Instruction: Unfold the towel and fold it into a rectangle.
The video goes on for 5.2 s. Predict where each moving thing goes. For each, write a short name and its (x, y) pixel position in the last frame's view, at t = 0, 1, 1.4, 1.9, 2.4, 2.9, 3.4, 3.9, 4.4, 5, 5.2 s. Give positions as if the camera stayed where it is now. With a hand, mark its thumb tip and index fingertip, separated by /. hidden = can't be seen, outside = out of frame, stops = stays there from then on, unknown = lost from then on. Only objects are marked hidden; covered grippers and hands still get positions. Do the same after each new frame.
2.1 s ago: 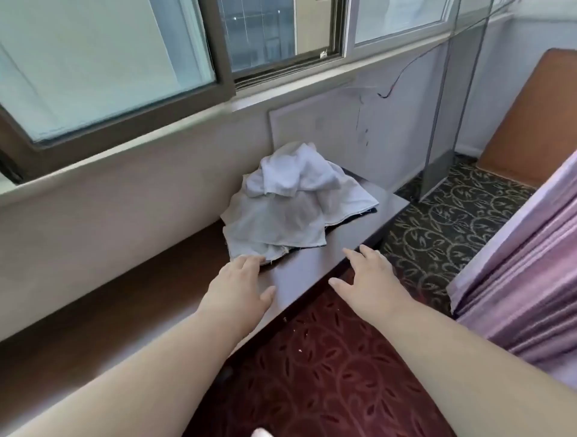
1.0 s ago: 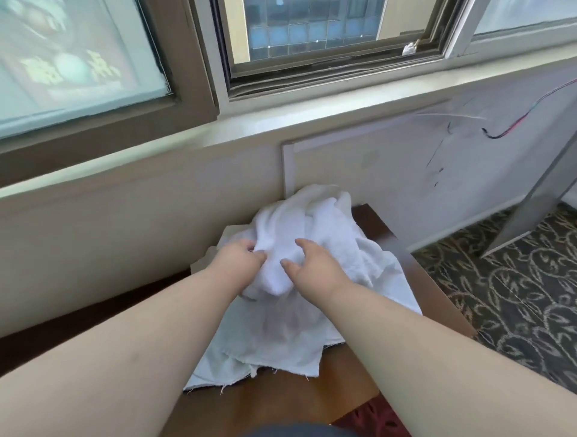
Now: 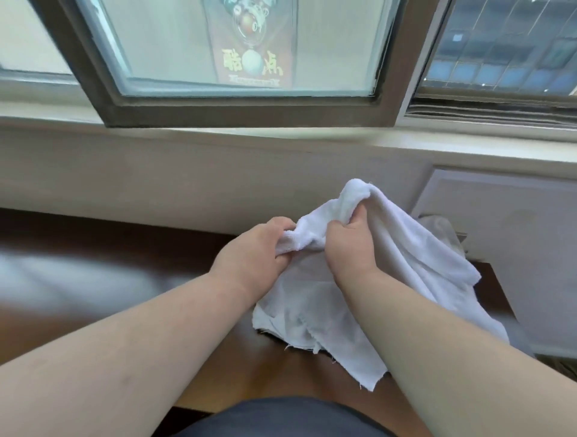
white terry towel: (379, 234) (43, 285) (58, 291) (67, 286) (101, 334) (96, 299) (150, 290) (149, 305) (118, 273) (146, 271) (142, 275)
left hand: (289, 247)/(292, 230) outside outside (79, 303)/(87, 304) (117, 296)/(128, 295) (135, 244)/(134, 248) (193, 239)/(201, 242) (134, 303)/(152, 286) (90, 250)/(92, 250) (74, 296)/(90, 283) (72, 270)/(80, 271)
right hand: (332, 229)/(347, 187) (42, 294)/(68, 277) (97, 292)/(115, 264) (119, 310)/(124, 313) (131, 331)/(150, 320) (127, 337)/(142, 327) (178, 338)/(182, 329) (161, 315)/(171, 325) (157, 265)/(155, 269) (161, 348)/(165, 327) (173, 347)/(178, 337)

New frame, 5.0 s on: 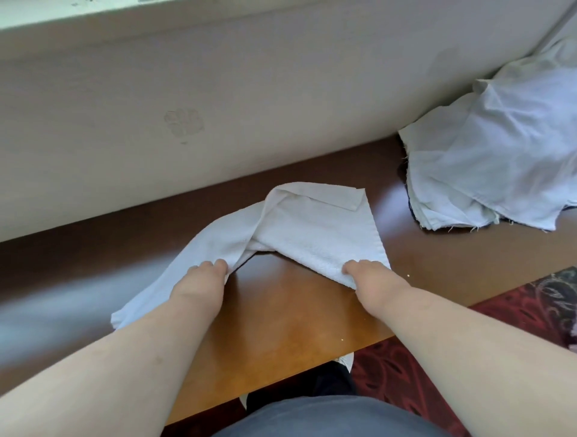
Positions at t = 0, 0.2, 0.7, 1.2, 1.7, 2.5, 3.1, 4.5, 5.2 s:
white terry towel: (275, 230) (279, 234) (284, 236) (252, 234) (228, 252) (196, 256) (185, 286) (330, 272) (318, 273)
left hand: (215, 293)/(218, 272) (197, 267)/(201, 264) (202, 232)/(210, 213) (191, 284)/(190, 269) (135, 278)/(140, 266) (131, 263)/(135, 251) (140, 289)/(159, 261) (329, 200)/(328, 199) (337, 224)/(333, 201)
right hand: (366, 289)/(344, 271) (383, 280)/(369, 272) (359, 260)/(348, 240) (256, 283)/(253, 245) (202, 272)/(204, 273) (148, 320)/(143, 313) (199, 302)/(200, 297) (371, 280)/(377, 271) (399, 293)/(409, 278)

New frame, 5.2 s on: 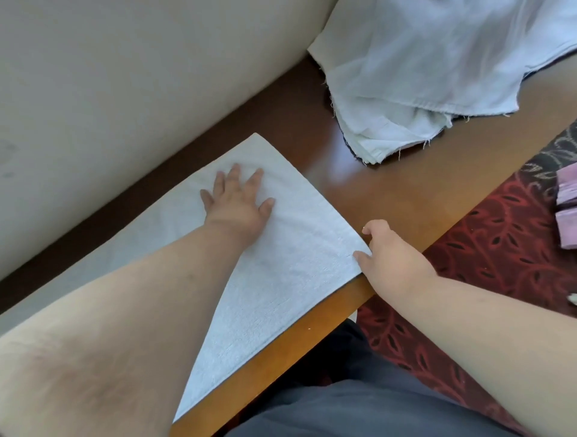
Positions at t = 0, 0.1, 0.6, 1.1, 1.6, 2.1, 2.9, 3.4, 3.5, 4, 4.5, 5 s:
white terry towel: (248, 275) (245, 274) (246, 256) (268, 245) (175, 317) outside outside outside outside (28, 409) (82, 346) (94, 369)
left hand: (268, 196)/(255, 169) (273, 197)/(258, 167) (283, 184)/(270, 157) (259, 139)/(260, 141) (173, 157)/(178, 147) outside outside (2, 411)/outside outside/(71, 418) (156, 408)/(190, 421) (106, 422)/(116, 423) outside
right hand: (359, 251)/(366, 230) (349, 253)/(343, 211) (337, 260)/(333, 221) (360, 248)/(359, 248) (272, 317)/(255, 324) outside outside (113, 334)/(124, 312) (118, 293)/(128, 272) (91, 254)/(94, 240) (210, 250)/(222, 249) (229, 342)/(230, 348)

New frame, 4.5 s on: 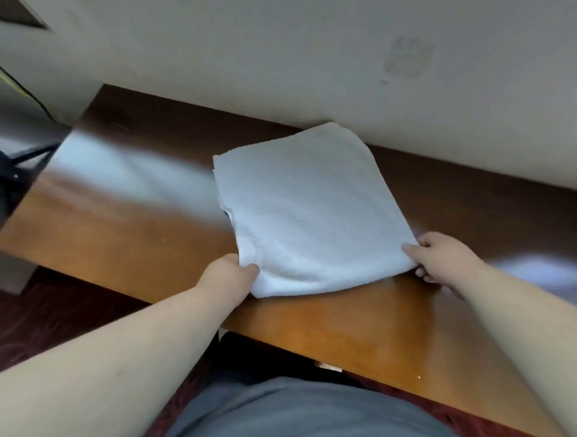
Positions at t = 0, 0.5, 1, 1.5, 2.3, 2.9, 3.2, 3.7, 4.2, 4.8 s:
white terry towel: (311, 216) (307, 237) (291, 239) (281, 252) (286, 251) (290, 244) (296, 223) (298, 220) (290, 232) (281, 263)
left hand: (250, 264)/(249, 270) (208, 253)/(208, 260) (199, 241)/(205, 248) (200, 264)/(203, 270) (190, 267)/(192, 270) (279, 270)/(293, 234) (291, 250)/(296, 203) (293, 199)/(297, 173) (215, 296)/(224, 267) (178, 321)/(181, 306)
right hand: (403, 245)/(410, 253) (363, 315)/(358, 319) (375, 322)/(368, 316) (348, 331)/(345, 335) (361, 351)/(362, 352) (309, 263)/(332, 238) (317, 236)/(338, 208) (328, 207)/(350, 186) (330, 331)/(354, 301) (352, 388)/(356, 373)

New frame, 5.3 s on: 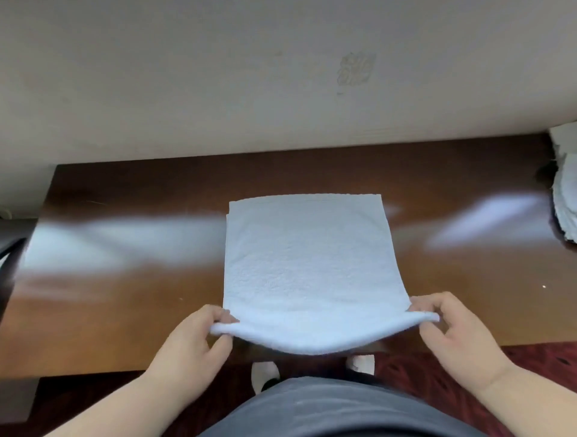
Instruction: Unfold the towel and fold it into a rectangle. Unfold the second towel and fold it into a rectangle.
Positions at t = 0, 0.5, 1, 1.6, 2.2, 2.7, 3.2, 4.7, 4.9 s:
white terry towel: (313, 275) (306, 230) (306, 231) (304, 231) (308, 235) (256, 249) (172, 203) (139, 186) (139, 186)
left hand: (225, 333)/(229, 326) (226, 190)/(225, 194) (237, 216)/(228, 209) (260, 225)/(252, 199) (230, 237)/(227, 250) (150, 241)/(156, 223) (68, 213)/(80, 198) (353, 264)/(368, 202) (523, 331)/(538, 263)
right hand: (419, 326)/(415, 314) (377, 182)/(380, 176) (370, 209)/(384, 190) (339, 223)/(357, 196) (365, 223)/(382, 234) (299, 246)/(313, 248) (206, 183)/(218, 175) (461, 298)/(500, 249) outside

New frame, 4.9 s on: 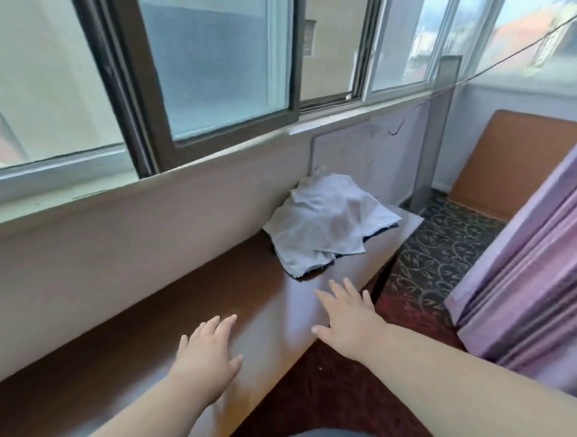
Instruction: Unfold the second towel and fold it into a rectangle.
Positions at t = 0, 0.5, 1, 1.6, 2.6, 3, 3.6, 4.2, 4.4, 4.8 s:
thin white frayed cloth: (326, 216) (326, 216) (326, 216) (325, 220) (313, 212) (285, 263) (166, 380) (150, 384) (159, 385) (161, 417)
left hand: (243, 352)/(232, 311) (310, 288)/(300, 262) (308, 235)/(298, 219) (307, 198)/(298, 202) (310, 190)/(308, 184) (280, 232)/(272, 228) (157, 382)/(149, 377) (127, 394)/(123, 388) (139, 367)/(147, 360) (178, 320)/(190, 301)
right hand: (312, 323)/(317, 284) (376, 278)/(382, 252) (367, 235)/(371, 220) (347, 195)/(351, 196) (321, 208)/(311, 185) (279, 256)/(265, 243) (160, 338)/(129, 365) (181, 357)/(189, 338) (178, 357)/(187, 357) (169, 364)/(172, 363)

